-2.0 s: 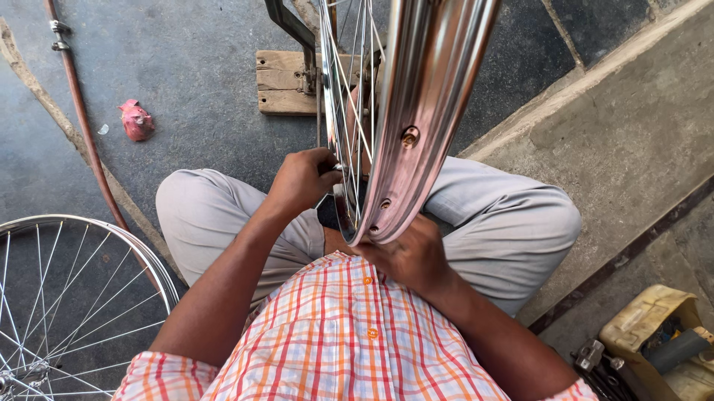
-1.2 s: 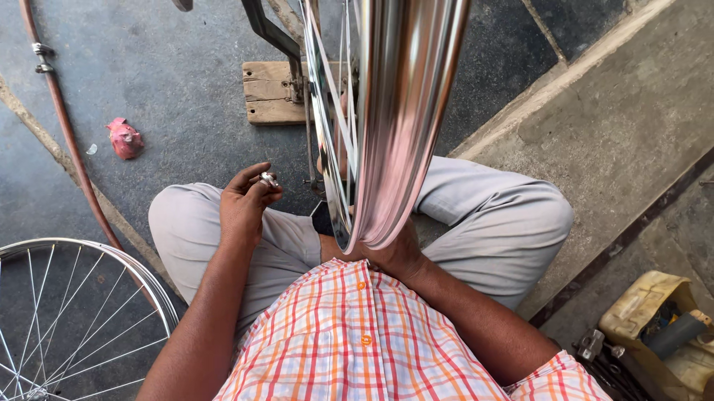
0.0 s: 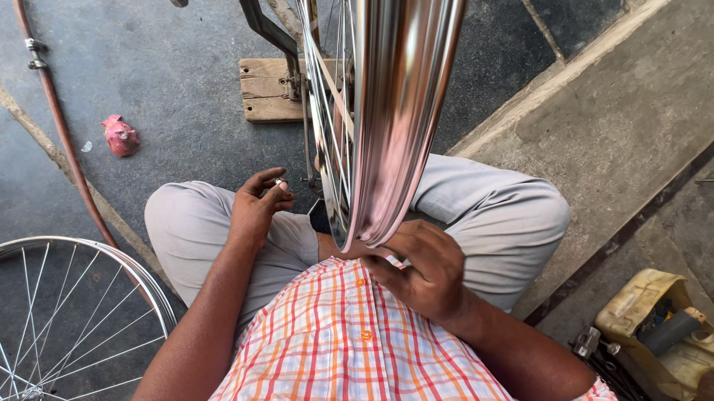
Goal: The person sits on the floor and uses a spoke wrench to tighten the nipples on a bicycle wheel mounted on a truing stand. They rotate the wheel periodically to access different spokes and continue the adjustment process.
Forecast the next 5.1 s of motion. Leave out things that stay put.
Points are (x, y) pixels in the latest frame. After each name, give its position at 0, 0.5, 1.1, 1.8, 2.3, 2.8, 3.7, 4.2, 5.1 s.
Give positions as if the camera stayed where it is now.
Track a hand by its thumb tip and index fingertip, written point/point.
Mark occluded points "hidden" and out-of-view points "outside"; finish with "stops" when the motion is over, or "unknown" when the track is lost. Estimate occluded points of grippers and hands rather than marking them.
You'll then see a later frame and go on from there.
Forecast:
chrome bicycle wheel: (382, 123) (394, 122) (394, 126) (396, 127) (393, 125) (386, 125) (388, 126) (379, 125) (381, 126)
small round metal spoke wrench: (280, 185) (283, 181) (319, 187) (325, 185) (331, 197) (330, 180) (332, 198) (310, 152) (323, 169)
left hand: (285, 185)/(282, 170) (285, 184)/(285, 168) (318, 190)/(319, 173) (319, 183)/(330, 173) (325, 196)/(342, 188) (337, 188)/(327, 174) (338, 205)/(341, 190) (312, 156)/(315, 144) (330, 174)/(325, 164)
right hand: (362, 259)/(374, 244) (354, 248)/(365, 235) (349, 250)/(356, 223) (346, 249)/(355, 223) (350, 251)/(360, 241) (349, 246)/(361, 235) (354, 249)/(361, 237) (352, 243)/(360, 231) (354, 236)/(356, 221)

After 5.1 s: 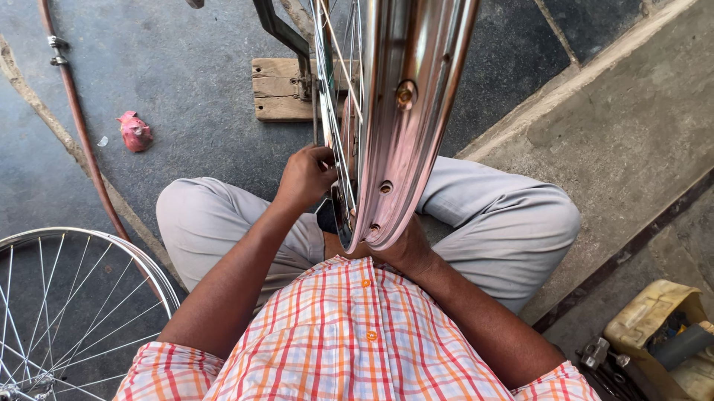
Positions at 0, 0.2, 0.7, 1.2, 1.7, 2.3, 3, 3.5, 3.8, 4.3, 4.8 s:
small round metal spoke wrench: (332, 167) (335, 169) (335, 171) (335, 165) (292, 152) (299, 168) (298, 169) (328, 174) (331, 168) (335, 172) (334, 177)
left hand: (339, 172)/(334, 162) (338, 175)/(341, 161) (339, 173)/(344, 167) (337, 164)/(340, 153) (291, 150)/(292, 138) (298, 167)/(300, 155) (297, 168)/(298, 155) (324, 174)/(324, 158) (330, 169)/(329, 157) (344, 173)/(332, 162) (345, 175)/(334, 166)
right hand: (361, 234)/(363, 219) (359, 230)/(361, 218) (359, 230)/(362, 216) (357, 251)/(367, 235) (361, 230)/(366, 216) (359, 232)/(361, 214) (355, 250)/(367, 235) stops

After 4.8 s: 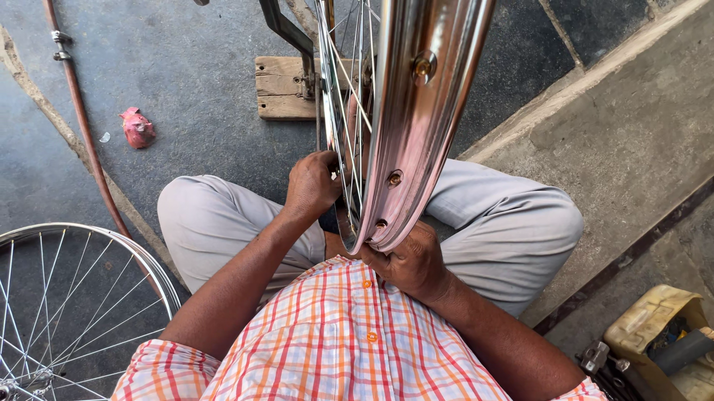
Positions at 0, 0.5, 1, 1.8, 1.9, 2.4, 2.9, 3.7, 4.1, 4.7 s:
chrome bicycle wheel: (399, 125) (398, 122) (391, 120) (426, 118) (439, 110) (396, 123) (397, 123) (402, 121) (387, 122) (391, 121)
small round metal spoke wrench: (336, 175) (339, 167) (334, 165) (340, 159) (340, 161) (333, 163) (337, 167) (332, 167) (337, 171) (339, 176)
left hand: (347, 173)/(336, 164) (339, 172)/(348, 161) (331, 161)/(334, 149) (345, 167)/(340, 158) (350, 167)/(340, 160) (351, 166)/(337, 165) (346, 174)/(339, 160) (327, 173)/(332, 160) (331, 176)/(340, 166) (339, 170)/(346, 175)
right hand: (354, 247)/(369, 239) (354, 249)/(369, 236) (359, 247)/(372, 239) (359, 245)/(371, 227) (360, 244)/(365, 223) (353, 248)/(363, 233) (354, 250)/(369, 240) (353, 243)/(362, 225) (350, 245)/(369, 233) (354, 241)/(371, 227)

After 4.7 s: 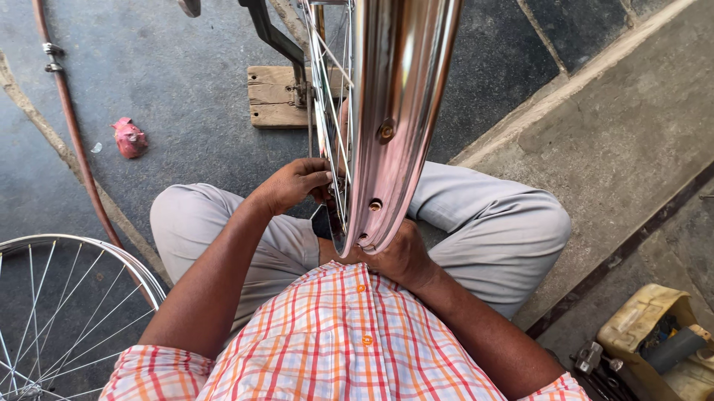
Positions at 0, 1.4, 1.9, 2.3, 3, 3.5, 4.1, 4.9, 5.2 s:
chrome bicycle wheel: (379, 127) (377, 127) (379, 126) (392, 113) (386, 37) outside outside (381, 3) (387, 15)
small round metal spoke wrench: (331, 182) (331, 191) (332, 191) (331, 190) (339, 206) (340, 202) (298, 177) (291, 195) (288, 191)
left hand: (331, 176)/(338, 181) (339, 195)/(333, 179) (334, 192)/(336, 178) (333, 190)/(337, 183) (334, 205)/(343, 199) (345, 208)/(351, 195) (300, 176)/(301, 166) (293, 194)/(292, 185) (292, 190)/(291, 182)
right hand: (347, 245)/(363, 231) (347, 251)/(362, 239) (348, 247)/(362, 236) (350, 252)/(364, 241) (359, 253)/(365, 241) (360, 248)/(363, 235) (365, 250)/(367, 231) (357, 231)/(360, 213) (354, 228)/(359, 215)

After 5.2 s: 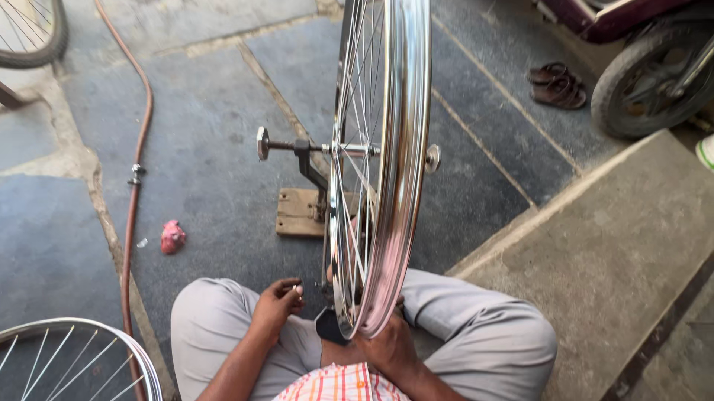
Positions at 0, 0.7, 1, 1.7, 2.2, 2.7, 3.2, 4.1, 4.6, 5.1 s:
chrome bicycle wheel: (388, 162) (386, 233) (385, 234) (390, 239) (401, 241) (404, 240) (395, 240) (391, 238) (386, 234) (391, 236)
small round metal spoke wrench: (297, 291) (301, 286) (303, 288) (326, 282) (337, 278) (342, 279) (328, 269) (340, 270) (335, 267) (301, 267)
left hand: (300, 290)/(300, 282) (304, 285)/(304, 276) (302, 284)/(304, 275) (324, 287)/(326, 272) (339, 283)/(340, 269) (341, 287)/(341, 271) (334, 274)/(334, 258) (350, 276)/(344, 268) (334, 265)/(338, 261) (299, 265)/(300, 258)
right hand: (353, 328)/(359, 316) (352, 331)/(365, 321) (351, 332)/(363, 318) (350, 338)/(361, 320) (351, 343)/(360, 318) (351, 342)/(361, 320) (350, 341)/(360, 318) (350, 337)/(361, 327) (356, 335)/(364, 318) (348, 344)/(357, 307)

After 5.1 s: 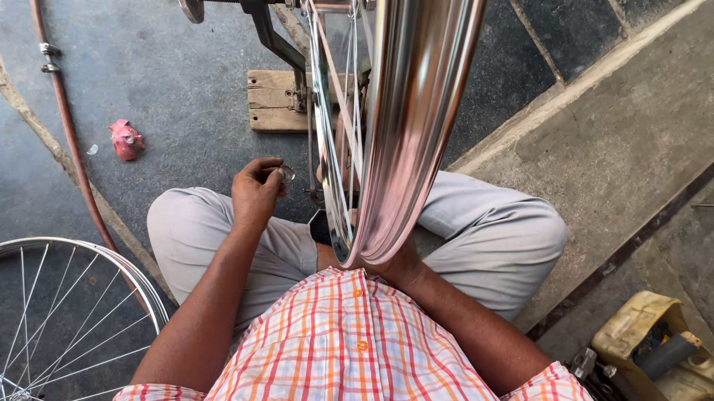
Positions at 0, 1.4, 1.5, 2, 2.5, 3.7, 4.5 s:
small round metal spoke wrench: (284, 174) (283, 187) (282, 185) (296, 183) (330, 185) (332, 204) (317, 180)
left hand: (281, 171)/(282, 163) (280, 184)/(283, 175) (279, 183)/(281, 173) (293, 183)/(294, 169) (329, 188)/(330, 174) (333, 205)/(347, 198) (324, 186)/(320, 172)
right hand: (346, 256)/(354, 219) (351, 265)/(365, 245) (350, 262)/(365, 245) (348, 256)/(359, 244) (349, 257)/(355, 238) (353, 265)/(363, 254) (352, 260)/(363, 251)

